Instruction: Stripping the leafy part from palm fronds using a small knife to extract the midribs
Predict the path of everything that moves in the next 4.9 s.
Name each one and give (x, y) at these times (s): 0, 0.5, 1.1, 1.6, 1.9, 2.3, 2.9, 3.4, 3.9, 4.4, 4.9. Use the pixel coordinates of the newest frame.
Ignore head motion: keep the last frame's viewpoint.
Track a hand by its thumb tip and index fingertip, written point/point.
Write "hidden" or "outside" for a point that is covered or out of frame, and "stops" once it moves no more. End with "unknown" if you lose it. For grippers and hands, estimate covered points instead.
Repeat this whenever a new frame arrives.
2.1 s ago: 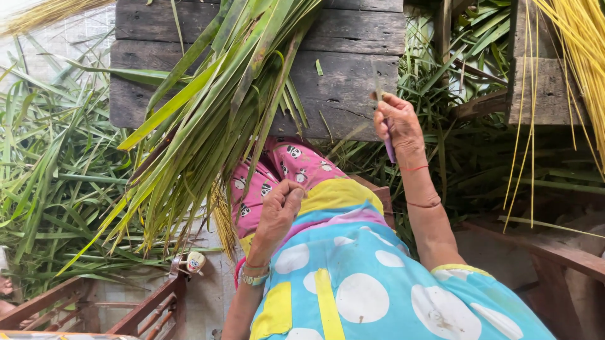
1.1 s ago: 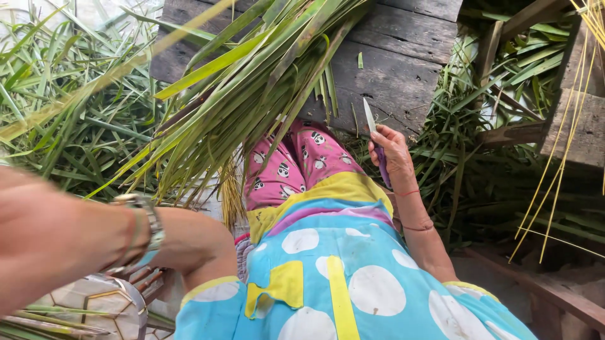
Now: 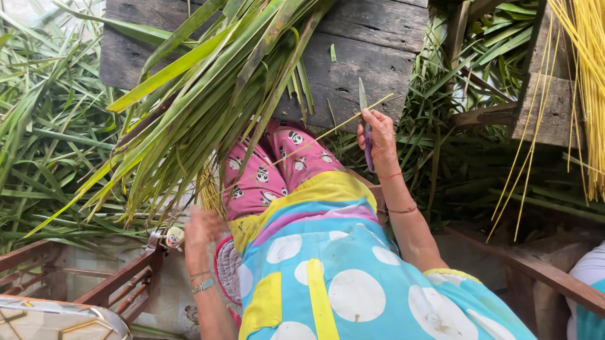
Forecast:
small knife with purple handle: (365, 121) (367, 126) (367, 135) (350, 139) (354, 137) (380, 131) (396, 122) (355, 138) (382, 130) (360, 133) (356, 136)
thin yellow-green palm midrib: (260, 168) (342, 152) (328, 147) (335, 151) (333, 157) (332, 166) (325, 160) (333, 157) (334, 167) (326, 153) (327, 157)
left hand: (197, 209)/(212, 215) (352, 208)/(366, 190) (324, 148)/(328, 150) (331, 151)/(336, 155) (329, 158)/(337, 162) (326, 171)/(333, 175) (320, 167)/(326, 172) (332, 157)/(338, 161) (332, 166)/(338, 171) (324, 151)/(332, 157) (324, 159)/(328, 164)
right hand: (362, 110)/(361, 116) (366, 114)/(360, 120) (367, 119)/(362, 119) (351, 140)/(348, 132) (355, 137)/(351, 129) (374, 115)/(366, 110) (394, 105)/(388, 100) (353, 138)/(349, 135) (380, 110)/(373, 106) (360, 132)/(355, 124) (354, 134)/(353, 131)

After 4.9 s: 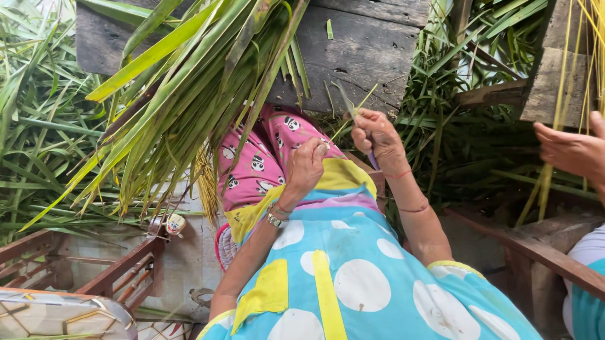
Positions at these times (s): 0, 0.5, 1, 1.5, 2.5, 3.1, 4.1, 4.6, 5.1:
small knife with purple handle: (356, 121) (396, 106) (354, 128) (375, 119) (372, 124) (342, 131) (339, 140) (356, 151) (385, 146)
thin yellow-green palm midrib: (326, 144) (319, 147) (328, 142) (324, 154) (318, 155) (323, 141) (327, 142) (325, 162) (326, 172)
left hand: (323, 146)/(327, 151) (315, 149)/(319, 156) (328, 140)/(333, 146) (320, 157)/(323, 163) (317, 154)/(317, 160) (326, 140)/(325, 144) (317, 148)/(318, 153) (318, 169)/(319, 176) (315, 181)/(316, 188)
right hand: (354, 118)/(353, 116) (396, 89)/(390, 87) (351, 127)/(348, 120) (372, 102)/(366, 97) (372, 104)/(368, 101) (341, 129)/(337, 126) (342, 138)/(342, 140) (352, 146)/(356, 140) (378, 115)/(380, 119)

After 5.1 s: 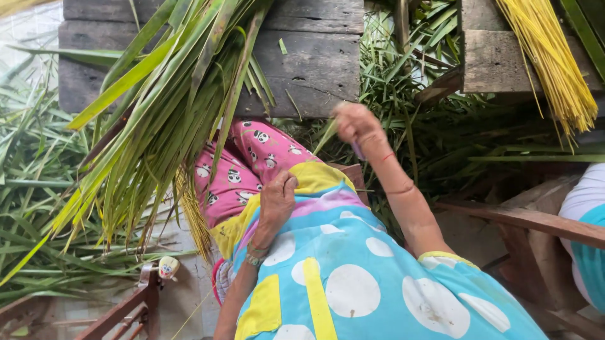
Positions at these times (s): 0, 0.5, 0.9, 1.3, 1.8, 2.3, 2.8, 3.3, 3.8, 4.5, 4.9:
small knife with purple handle: (352, 137) (336, 108) (329, 102) (328, 103) (332, 102) (333, 104) (335, 103) (332, 100) (334, 99) (312, 100) (315, 95)
thin yellow-green palm midrib: (301, 168) (269, 183) (165, 224) (100, 298) (176, 282) (201, 230) hidden hidden hidden hidden hidden
left hand: (292, 178)/(295, 185) (266, 185)/(270, 183) (163, 230)/(171, 221) (105, 296)/(103, 294) (177, 282)/(176, 288) (198, 236)/(196, 234) (215, 240)/(211, 240) (223, 257)/(216, 254) (198, 229)/(193, 231) (209, 230)/(206, 227) (223, 181)/(224, 180)
right hand: (339, 110)/(341, 113) (330, 102)/(330, 103) (325, 96)/(329, 100) (323, 96)/(324, 102) (327, 93)/(334, 100) (328, 96)/(329, 101) (329, 95)/(329, 100) (328, 93)/(328, 98) (328, 91)/(328, 97) (306, 89)/(308, 97) (309, 88)/(307, 91)

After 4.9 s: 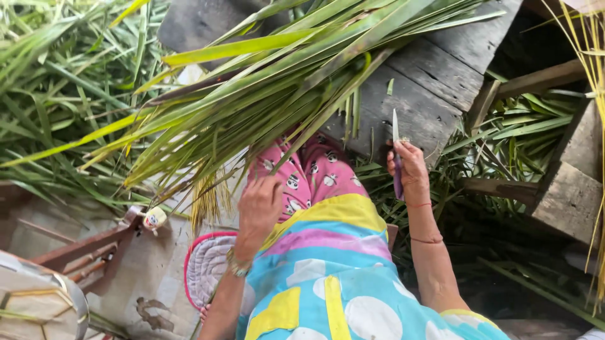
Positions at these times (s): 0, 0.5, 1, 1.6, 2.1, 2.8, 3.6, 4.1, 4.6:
small knife with purple handle: (396, 151) (398, 158) (396, 157) (402, 153) (447, 172) (525, 205) (388, 189) (386, 192) (378, 194)
long green palm leaflet: (364, 42) (364, 42) (390, 48) (417, 110) (455, 143) (434, 167) (415, 134) (405, 132) (398, 138)
left hand: (282, 186)/(281, 185) (314, 101)/(313, 81) (327, 111)/(327, 107) (355, 230)/(350, 223) (413, 157)/(432, 122) (358, 189)/(370, 185) (358, 163)/(363, 160) (360, 161)/(355, 164) (356, 169)/(355, 169)
right hand: (395, 142)/(390, 142) (396, 149)/(395, 152) (395, 147)/(390, 149) (406, 121)/(407, 117) (442, 166)/(453, 156) (496, 149)/(498, 150) (387, 193)/(384, 193) (383, 195)/(379, 195) (375, 198)/(373, 198)

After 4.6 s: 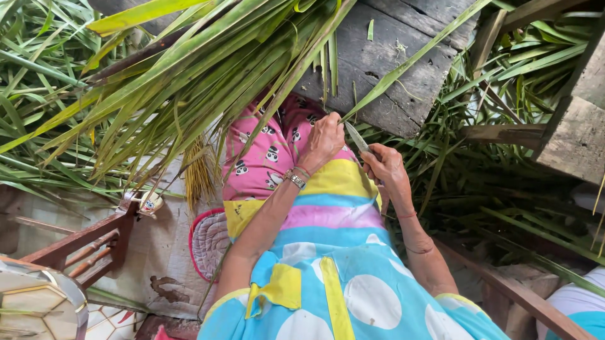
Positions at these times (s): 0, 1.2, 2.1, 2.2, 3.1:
small knife with purple handle: (366, 151) (360, 155) (357, 155) stops
long green palm leaflet: (386, 82) (383, 85) (381, 87) (381, 87) (372, 87)
right hand: (363, 156)/(361, 156) (356, 158)/(354, 163) (355, 158)/(353, 162) (355, 158)/(353, 162) (350, 154)/(348, 158)

